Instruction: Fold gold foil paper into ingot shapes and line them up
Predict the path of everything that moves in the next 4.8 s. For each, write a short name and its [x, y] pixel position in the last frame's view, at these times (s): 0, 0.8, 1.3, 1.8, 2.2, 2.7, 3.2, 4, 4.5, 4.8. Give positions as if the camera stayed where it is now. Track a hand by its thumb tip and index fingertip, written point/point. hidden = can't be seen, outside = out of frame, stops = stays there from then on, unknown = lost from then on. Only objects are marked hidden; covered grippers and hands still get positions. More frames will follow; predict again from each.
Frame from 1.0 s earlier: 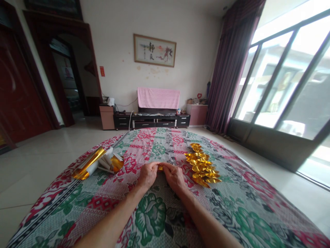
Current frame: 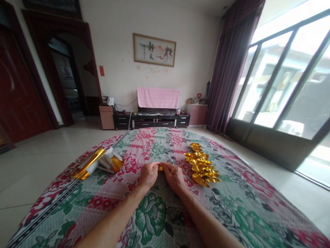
folded gold foil ingot: [160, 168] [160, 168] [160, 163] [160, 160] [162, 160] [160, 164] stops
left hand: [157, 165]/[161, 163] [156, 165]/[161, 163] [155, 163]/[159, 161] [154, 157]/[158, 160] [156, 159]/[158, 159] [157, 160]/[159, 162] [158, 161]/[161, 161] [157, 163]/[160, 160] stops

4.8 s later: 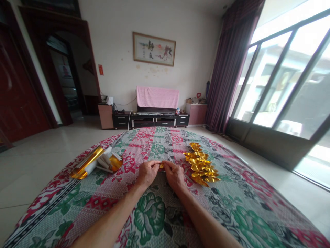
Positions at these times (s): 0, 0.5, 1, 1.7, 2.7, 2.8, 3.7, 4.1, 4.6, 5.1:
left hand: [158, 164]/[161, 162] [156, 163]/[160, 163] [157, 164]/[161, 163] [157, 164]/[161, 163] [152, 159]/[155, 159] [152, 161]/[155, 158] [156, 165]/[158, 164] [156, 165]/[160, 165] stops

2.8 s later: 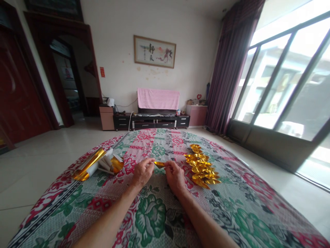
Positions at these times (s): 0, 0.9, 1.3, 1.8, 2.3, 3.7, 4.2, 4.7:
folded gold foil ingot: [160, 165] [162, 166] [165, 167] [166, 167] [162, 167] [176, 152] [191, 150] [194, 156]
left hand: [153, 163]/[156, 160] [157, 167]/[159, 166] [157, 167]/[160, 167] [157, 168]/[162, 168] [156, 168]/[161, 169] [172, 154]/[174, 154] [184, 150]/[188, 150] [185, 154]/[189, 154]
right hand: [168, 166]/[164, 165] [166, 168]/[164, 162] [165, 170]/[164, 160] [166, 170]/[165, 160] [164, 167]/[161, 168] [187, 153]/[184, 149] [209, 153]/[205, 149] [209, 153]/[203, 148]

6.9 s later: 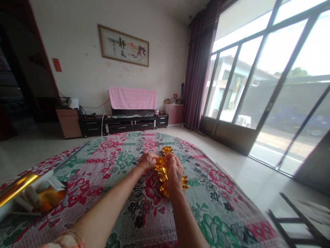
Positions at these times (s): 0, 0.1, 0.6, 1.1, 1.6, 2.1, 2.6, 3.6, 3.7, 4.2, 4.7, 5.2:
gold foil sheet with white back: [52, 198] [52, 198] [52, 198] [52, 198] [52, 198] [52, 198] [52, 198] [48, 189] [49, 189] [50, 189] [64, 186] [67, 184]
left hand: [154, 159]/[159, 158] [154, 160]/[160, 158] [154, 160]/[160, 159] [135, 165]/[140, 165] [118, 181]/[123, 176] [87, 189]/[98, 180] [62, 190]/[62, 175] [57, 188]/[58, 177] [59, 188]/[59, 177] [61, 187]/[59, 177] [64, 186]/[61, 177] [65, 186]/[59, 176]
right hand: [172, 157]/[167, 154] [172, 157]/[167, 154] [172, 157]/[167, 154] [142, 170]/[135, 167] [129, 193]/[120, 191] [127, 193]/[120, 193] [118, 190]/[115, 189] [73, 188]/[74, 192] [73, 188]/[74, 192] [77, 187]/[77, 193] [74, 188]/[73, 190] [73, 188]/[71, 191]

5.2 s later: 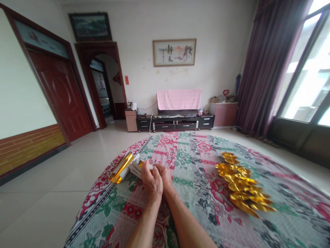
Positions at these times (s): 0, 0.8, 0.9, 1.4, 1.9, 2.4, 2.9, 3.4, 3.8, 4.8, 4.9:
gold foil sheet with white back: [151, 166] [158, 163] [161, 161] [174, 168] [182, 175] [182, 179] [183, 180] [183, 182] [185, 183] [184, 178] [184, 178]
left hand: [153, 167]/[149, 159] [154, 169]/[149, 160] [154, 169]/[151, 159] [165, 171]/[162, 159] [174, 176]/[176, 171] [171, 175]/[175, 171] [172, 175]/[181, 170] [176, 178]/[185, 175] [179, 184]/[186, 183] [177, 177]/[177, 168] [176, 178]/[177, 168]
right hand: [154, 170]/[152, 172] [167, 165]/[163, 160] [169, 164]/[165, 159] [183, 168]/[179, 167] [192, 172]/[189, 168] [190, 184]/[186, 181] [192, 185]/[185, 182] [192, 186]/[186, 184] [192, 188]/[186, 186] [189, 180]/[191, 171] [188, 181]/[191, 174]

